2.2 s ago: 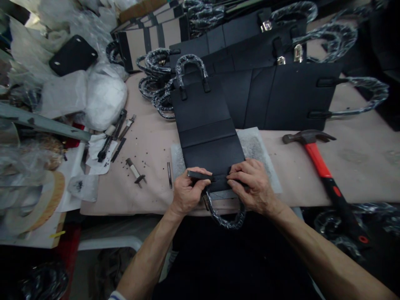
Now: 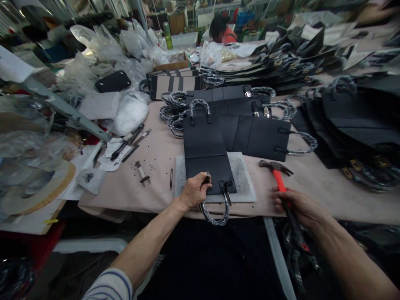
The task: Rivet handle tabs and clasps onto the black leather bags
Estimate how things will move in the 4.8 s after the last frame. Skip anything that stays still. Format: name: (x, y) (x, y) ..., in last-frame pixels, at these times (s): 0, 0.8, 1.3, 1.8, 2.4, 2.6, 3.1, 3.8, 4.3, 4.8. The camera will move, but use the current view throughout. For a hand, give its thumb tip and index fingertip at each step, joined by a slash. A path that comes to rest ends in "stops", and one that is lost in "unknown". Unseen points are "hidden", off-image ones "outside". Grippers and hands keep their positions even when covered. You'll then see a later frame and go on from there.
red and black claw hammer: (284, 197) (248, 193) (273, 181) (275, 193) (279, 196) stops
flat dark metal punch: (208, 178) (206, 181) (207, 178) (208, 180) (209, 185) (201, 178) (200, 174) (204, 176) (207, 178) (211, 178)
left hand: (208, 184)/(211, 181) (208, 185)/(211, 182) (208, 185)/(211, 182) (211, 184)/(212, 181) (210, 183)/(210, 180) (207, 181)/(207, 179) (208, 176)/(206, 174) (210, 179)/(211, 177) (212, 180)/(213, 179) (214, 181)/(216, 179)
right hand: (274, 192)/(277, 191) (253, 190)/(259, 198) (262, 186)/(273, 196) (251, 185)/(251, 176) (218, 190)/(217, 183) (218, 190)/(217, 183) (219, 191)/(215, 186) (219, 190)/(216, 187) (221, 189)/(219, 184) (268, 186)/(270, 182)

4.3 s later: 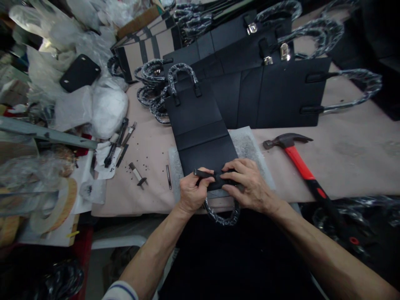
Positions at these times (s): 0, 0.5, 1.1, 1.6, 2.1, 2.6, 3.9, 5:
red and black claw hammer: (309, 177) (309, 174) (299, 194) (291, 186) (278, 198) hidden (305, 173) (305, 173)
flat dark metal punch: (204, 173) (209, 173) (211, 171) (213, 173) (212, 175) (212, 173) (155, 161) (157, 166)
thin round metal punch: (169, 176) (169, 176) (169, 176) (169, 176) (169, 176) (169, 176) (169, 176) (200, 168)
left hand: (211, 175)/(213, 173) (214, 176)/(215, 173) (215, 177)/(217, 175) (215, 177)/(217, 176) (215, 177)/(217, 176) (215, 180)/(217, 172) (162, 169)/(162, 169) (206, 168)/(203, 167)
right hand: (224, 185)/(221, 178) (290, 169)/(292, 162) (284, 183)/(288, 187) (271, 213)/(291, 219) (270, 211)/(288, 218) unknown

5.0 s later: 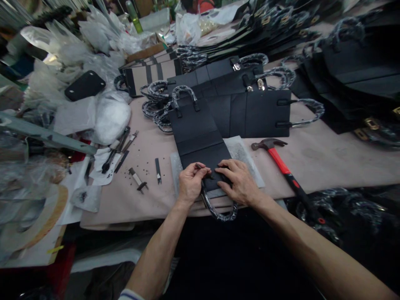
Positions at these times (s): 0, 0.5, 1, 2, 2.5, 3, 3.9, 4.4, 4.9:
red and black claw hammer: (286, 172) (286, 172) (286, 172) (287, 173) (281, 164) (283, 181) hidden hidden (299, 175)
thin round metal punch: (202, 169) (203, 169) (209, 171) (209, 175) (213, 175) (214, 173) hidden hidden (166, 156)
left hand: (208, 167)/(205, 168) (208, 166)/(204, 167) (211, 172)/(214, 172) (210, 175)/(215, 175) (214, 175)/(217, 176) (214, 176)/(217, 177) unknown
right hand: (219, 182)/(216, 171) (220, 182)/(215, 171) (220, 182)/(215, 172) (281, 169)/(284, 168) (274, 167)/(276, 178) (271, 190)/(276, 197) unknown

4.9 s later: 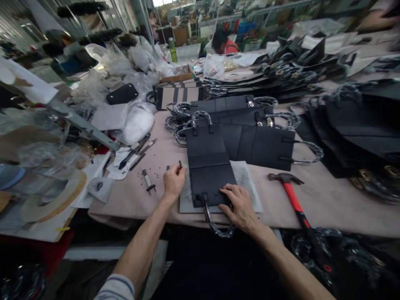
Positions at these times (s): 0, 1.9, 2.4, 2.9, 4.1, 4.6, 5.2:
black leather bag panel with handles: (209, 163) outside outside stops
black leather bag panel with handles and metal clasp: (248, 144) (248, 144) (248, 144) (248, 144) (248, 137) (279, 153) (227, 119)
right hand: (223, 204)/(221, 192) outside unknown

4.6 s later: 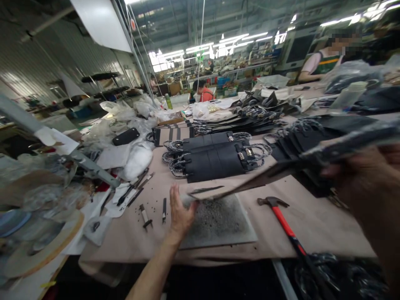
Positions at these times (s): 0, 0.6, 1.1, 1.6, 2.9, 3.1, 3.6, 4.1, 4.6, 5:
black leather bag panel with handles and metal clasp: (253, 181) (210, 155) (208, 186) stops
steel punch with cross guide: (145, 217) (145, 217) (145, 217) (145, 217) (149, 209) (170, 204) (181, 207) stops
left hand: (195, 200)/(178, 186) (194, 189)/(197, 192) (194, 206)/(195, 205) (195, 215)/(194, 212) (158, 208)/(155, 213) (177, 208)/(174, 205) (190, 211)/(187, 209) stops
right hand: (343, 138)/(325, 146) (228, 174)/(226, 144) (218, 220)/(211, 208) (215, 219)/(210, 211) stops

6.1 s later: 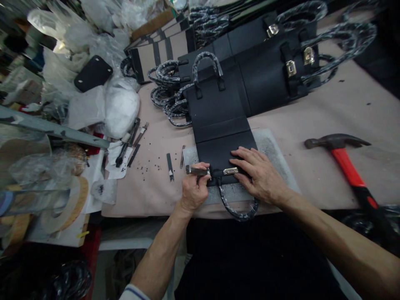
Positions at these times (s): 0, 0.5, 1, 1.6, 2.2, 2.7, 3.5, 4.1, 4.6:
red and black claw hammer: (358, 184) (355, 183) (342, 189) (264, 165) (311, 153) (345, 172) (352, 177) stops
steel punch with cross guide: (198, 171) (204, 168) (209, 166) (208, 166) (209, 167) (206, 168) (192, 171) (233, 158) (229, 157)
left hand: (207, 174)/(207, 171) (209, 176)/(212, 171) (211, 176)/(213, 173) (210, 176)/(213, 174) (210, 176)/(213, 173) (211, 175)/(213, 168) (210, 172)/(206, 167) (248, 163)/(246, 158) (247, 162)/(244, 157)
right hand: (237, 173)/(230, 162) (307, 163)/(306, 154) (320, 173)/(334, 182) (246, 189)/(261, 195) (281, 169)/(298, 177) (303, 157)/(306, 148) (241, 175)/(235, 157) (277, 172)/(268, 174) (278, 170)/(270, 172)

